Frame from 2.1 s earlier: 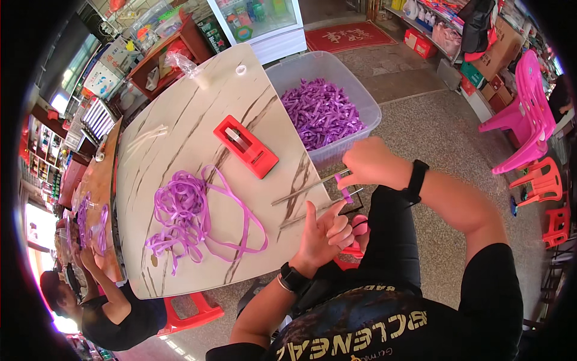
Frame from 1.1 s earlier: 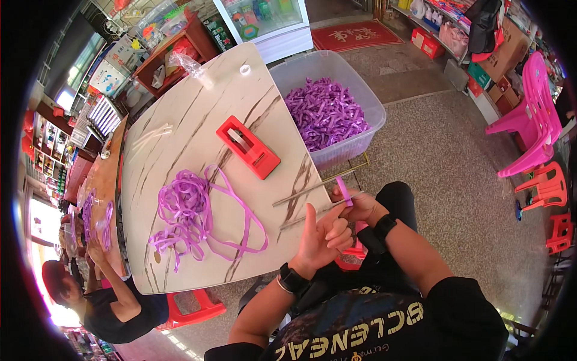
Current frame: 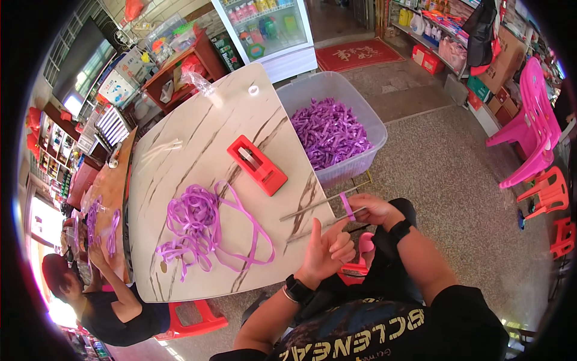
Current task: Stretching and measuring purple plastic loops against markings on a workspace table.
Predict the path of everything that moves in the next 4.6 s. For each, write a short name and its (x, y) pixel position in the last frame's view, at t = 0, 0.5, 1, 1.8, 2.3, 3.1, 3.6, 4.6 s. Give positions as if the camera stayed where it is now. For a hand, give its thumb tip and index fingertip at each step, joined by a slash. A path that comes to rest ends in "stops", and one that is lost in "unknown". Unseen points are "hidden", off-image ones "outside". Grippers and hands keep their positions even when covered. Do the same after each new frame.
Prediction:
purple ribbon loop: (347, 206) (348, 205) (348, 206) (347, 205) (347, 206) (346, 207) (378, 222) (233, 127)
left hand: (316, 218)/(354, 218) (316, 217)/(356, 217) (317, 217)/(356, 217) (317, 218)/(353, 217) (317, 219)/(353, 217) (315, 217)/(354, 217) (351, 221)/(356, 204) (227, 131)/(226, 131)
right hand: (350, 201)/(348, 207) (340, 207)/(339, 209) (339, 204)/(337, 212) (350, 200)/(352, 203) (352, 196)/(342, 201) (346, 194)/(338, 201) (375, 209)/(366, 222) (329, 225)/(322, 231)

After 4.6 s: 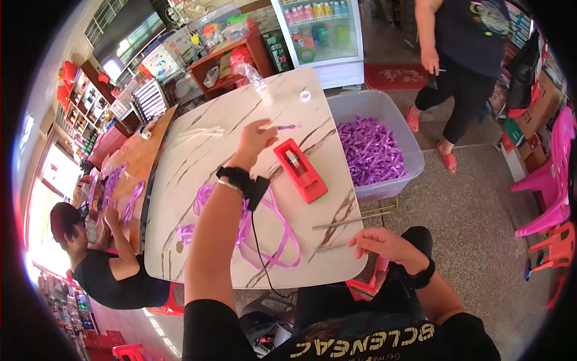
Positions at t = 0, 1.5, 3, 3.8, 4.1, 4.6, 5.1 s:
purple ribbon loop: (284, 236) (291, 226) (408, 264) (421, 240) (429, 226) (428, 221) (407, 229)
left hand: (278, 129)/(276, 129) (276, 197)/(280, 195) (397, 249)/(392, 247) (423, 218)/(420, 221) (438, 207)/(434, 211) (423, 178)/(429, 189) (362, 220)/(361, 228)
right hand: (360, 241)/(351, 246) (376, 243)/(366, 238) (428, 246)/(423, 249) (456, 218)/(454, 211) (431, 226)/(425, 209) (417, 260)/(413, 257) (447, 242)/(454, 224)

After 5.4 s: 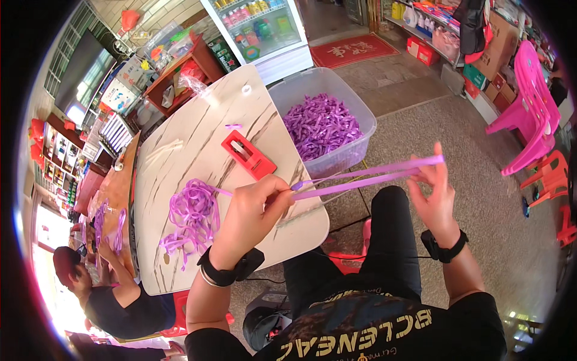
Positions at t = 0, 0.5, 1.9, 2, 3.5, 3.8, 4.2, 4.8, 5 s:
purple ribbon loop: (368, 178) (327, 218) (357, 200) (361, 197) (349, 222) (355, 235) (356, 235) (364, 235) (367, 224)
left hand: (287, 196)/(285, 196) (302, 214)/(313, 205) (308, 170)/(310, 170) (308, 169)/(311, 170) (327, 174)/(321, 174) stops
right hand: (411, 182)/(429, 152) (373, 197)/(366, 191) (375, 182)/(377, 187) (372, 180)/(373, 185) (370, 271)/(370, 270) (378, 300)/(379, 296) (381, 297)/(377, 295) (396, 299)/(389, 298) (403, 282)/(393, 274)

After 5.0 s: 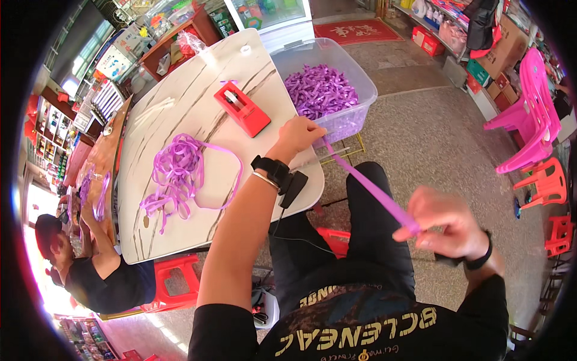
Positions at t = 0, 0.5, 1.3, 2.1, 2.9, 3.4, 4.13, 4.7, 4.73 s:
purple ribbon loop: (368, 184) (313, 100) (334, 161) (344, 170) (327, 145) (331, 154) (330, 152) stops
left hand: (323, 134)/(316, 134) (321, 133)/(318, 136) (325, 141)/(321, 139) (326, 140)/(321, 141) (317, 134)/(317, 132) (326, 139)/(321, 140) (325, 139)/(319, 142) (321, 167)/(338, 170) (321, 167)/(337, 170)
right hand: (415, 243)/(402, 234) (297, 45)/(286, 53) (329, 147)/(329, 154) (371, 200)/(361, 206) (320, 117)/(315, 124) (336, 163)/(331, 166) (337, 165)/(336, 167) stops

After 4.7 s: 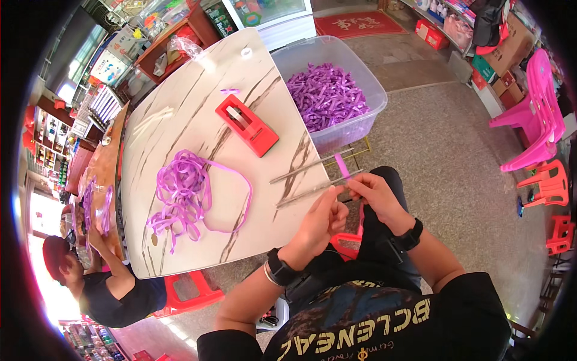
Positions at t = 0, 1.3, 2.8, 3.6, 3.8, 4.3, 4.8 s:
left hand: (333, 189)/(349, 189) (316, 178)/(349, 186) stops
right hand: (351, 183)/(348, 186) (246, 125)/(253, 128) (345, 166)/(350, 163) (357, 156)/(364, 162) (349, 168)/(341, 172) (337, 168)/(333, 173) (348, 160)/(347, 168)

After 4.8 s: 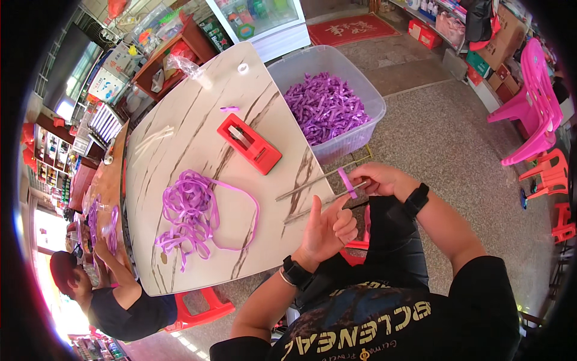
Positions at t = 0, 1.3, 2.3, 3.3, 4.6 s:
purple ribbon loop: (347, 183) (346, 184) (348, 183) (390, 184) (215, 111)
left hand: (316, 196)/(355, 193) (315, 196)/(356, 194) (317, 196)/(356, 194) (355, 211)/(364, 189) (212, 139)/(206, 137)
right hand: (349, 172)/(349, 180) (341, 176)/(336, 186) (343, 181)/(340, 186) (386, 177)/(379, 186) (352, 202)/(342, 192)

